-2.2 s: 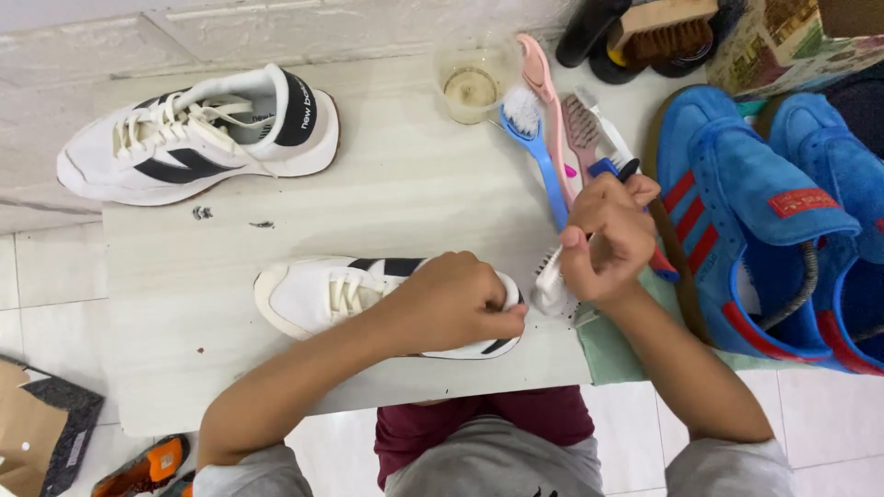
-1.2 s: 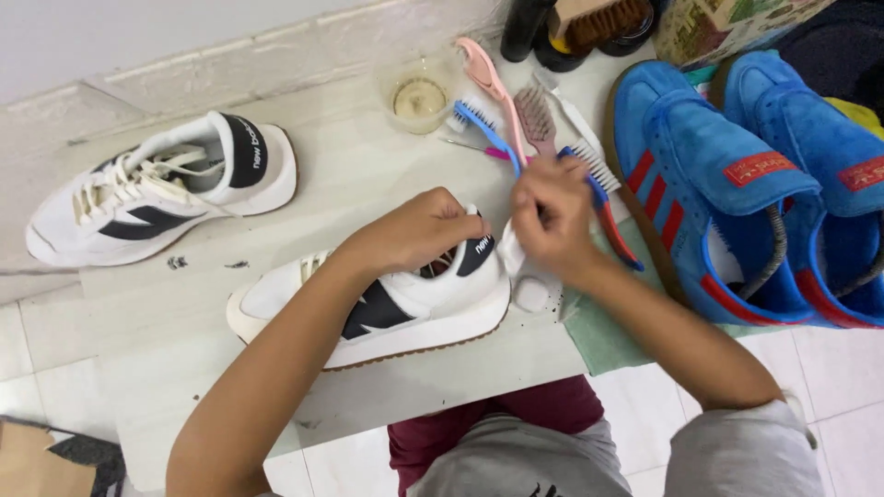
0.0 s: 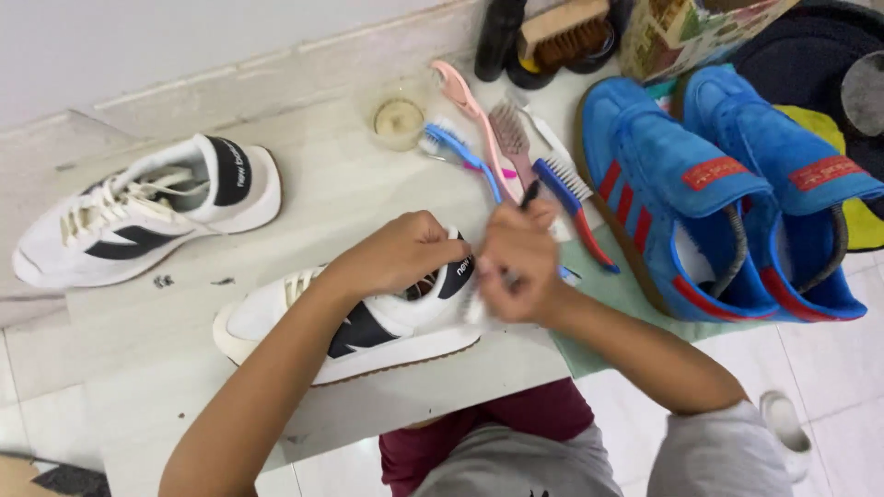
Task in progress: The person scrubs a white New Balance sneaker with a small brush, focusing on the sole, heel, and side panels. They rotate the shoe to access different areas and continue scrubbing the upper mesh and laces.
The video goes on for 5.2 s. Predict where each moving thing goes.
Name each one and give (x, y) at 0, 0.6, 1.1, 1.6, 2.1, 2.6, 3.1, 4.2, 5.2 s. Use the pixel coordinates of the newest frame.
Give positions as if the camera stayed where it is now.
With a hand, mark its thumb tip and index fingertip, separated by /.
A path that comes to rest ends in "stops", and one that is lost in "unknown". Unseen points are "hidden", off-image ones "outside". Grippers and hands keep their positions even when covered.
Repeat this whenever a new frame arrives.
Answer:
white New Balance sneaker: (359, 324) (363, 323) (372, 312) (376, 306) (375, 305) (375, 307) (376, 310) (373, 373) (416, 327)
white scrub brush with black handle: (497, 269) (545, 279) (537, 306) (537, 313) (542, 313) (540, 316) (546, 318) (535, 377) (532, 397)
left hand: (471, 249)/(425, 284) (469, 255)/(420, 286) (466, 255)/(423, 286) (467, 259)/(422, 285) (473, 253)/(413, 257) (474, 254)/(413, 258) (474, 256)/(414, 262) (439, 460)/(390, 469) (442, 471)/(402, 419)
right hand: (477, 261)/(489, 282) (521, 261)/(496, 239) (514, 317)/(483, 270) (508, 326)/(474, 289) (518, 327)/(479, 291) (512, 330)/(480, 292) (519, 329)/(476, 302) (527, 422)/(496, 328) (467, 424)/(524, 373)

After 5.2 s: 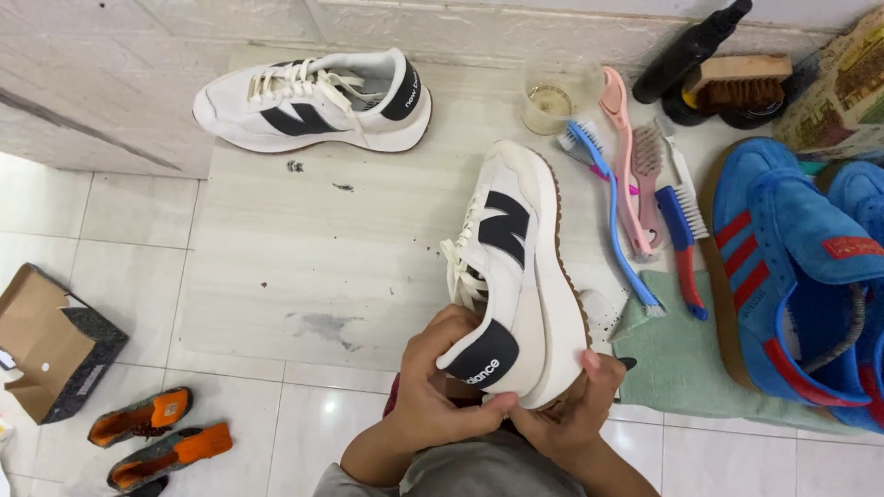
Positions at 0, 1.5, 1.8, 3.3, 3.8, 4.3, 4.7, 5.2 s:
white New Balance sneaker: (514, 276) (497, 281) (530, 277) (546, 274) (550, 267) (541, 277) (530, 269) (528, 269)
white scrub brush with black handle: (587, 387) (546, 424) (595, 384) (614, 312) (601, 316) (626, 308) (587, 393) (586, 393)
left hand: (516, 395)/(491, 340) (480, 366)/(432, 385) (509, 382)/(502, 392) (529, 370)/(524, 380) (528, 363)/(522, 376) (517, 359)/(500, 381) (489, 348)/(474, 372) (487, 349)/(469, 373)
right hand: (509, 390)/(591, 359) (524, 447)/(545, 427) (588, 380)/(590, 389) (591, 324)/(605, 357) (612, 306)/(618, 336) (609, 280)/(630, 328) (557, 406)/(530, 348) (536, 420)/(511, 365)

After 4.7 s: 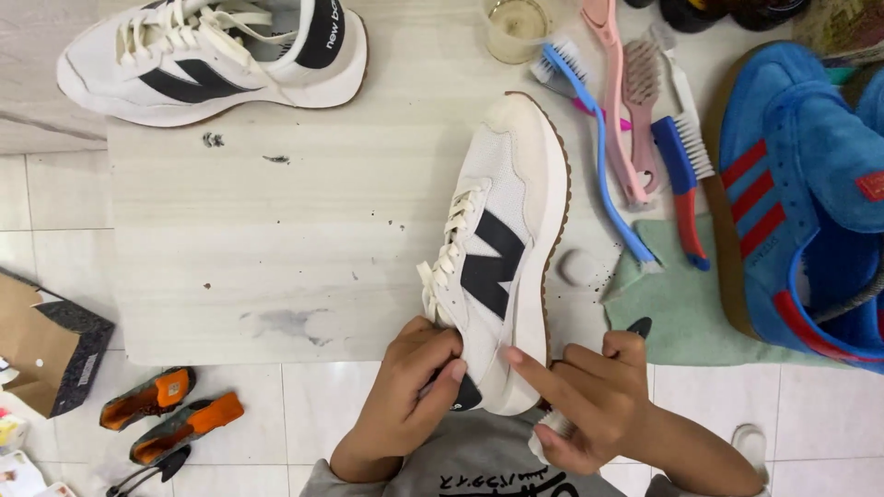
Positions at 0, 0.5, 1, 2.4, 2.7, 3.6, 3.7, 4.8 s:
white New Balance sneaker: (503, 255) (501, 254) (501, 253) (508, 256) (508, 256) (522, 257) (529, 257) (528, 265)
white scrub brush with black handle: (576, 400) (575, 399) (575, 396) (581, 409) (593, 407) (605, 405) (629, 376) (601, 352)
left hand: (461, 357)/(447, 383) (460, 357)/(442, 384) (459, 358)/(447, 383) (482, 368)/(478, 371) (492, 373)/(488, 368) (506, 372)/(492, 386) (519, 374)/(504, 386) (519, 370)/(504, 392)
right hand: (543, 419)/(509, 350) (520, 435)/(489, 371) (521, 438)/(494, 363) (531, 439)/(510, 364) (548, 418)/(540, 341) (562, 419)/(549, 361) (578, 412)/(594, 377) (572, 346)/(615, 380)

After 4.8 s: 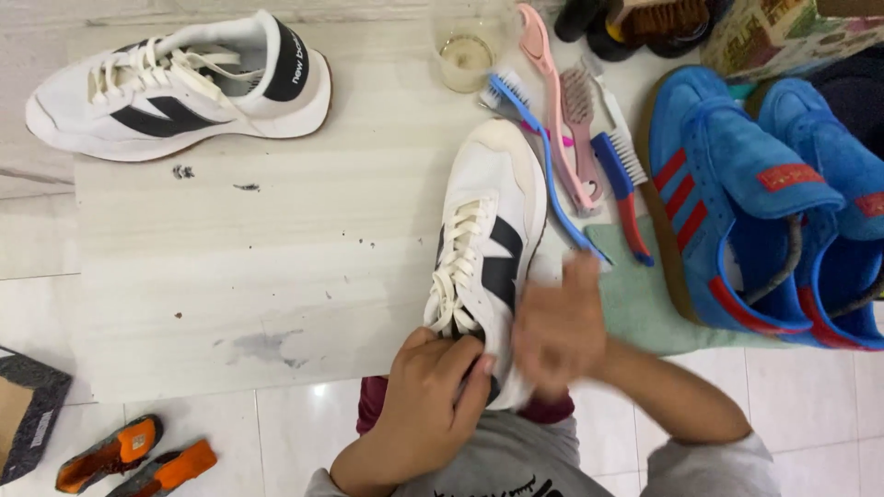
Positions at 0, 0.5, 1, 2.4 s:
white New Balance sneaker: (488, 262) (491, 250) (478, 258) (454, 255)
white scrub brush with black handle: (555, 331) (557, 305) (567, 292) (518, 402)
left hand: (487, 359)/(475, 383) (486, 356)/(477, 372) (464, 351)/(448, 381) (418, 346)/(399, 377)
right hand: (529, 328)/(570, 356) (573, 255)/(580, 313) (536, 303)/(546, 321) (466, 423)/(462, 349)

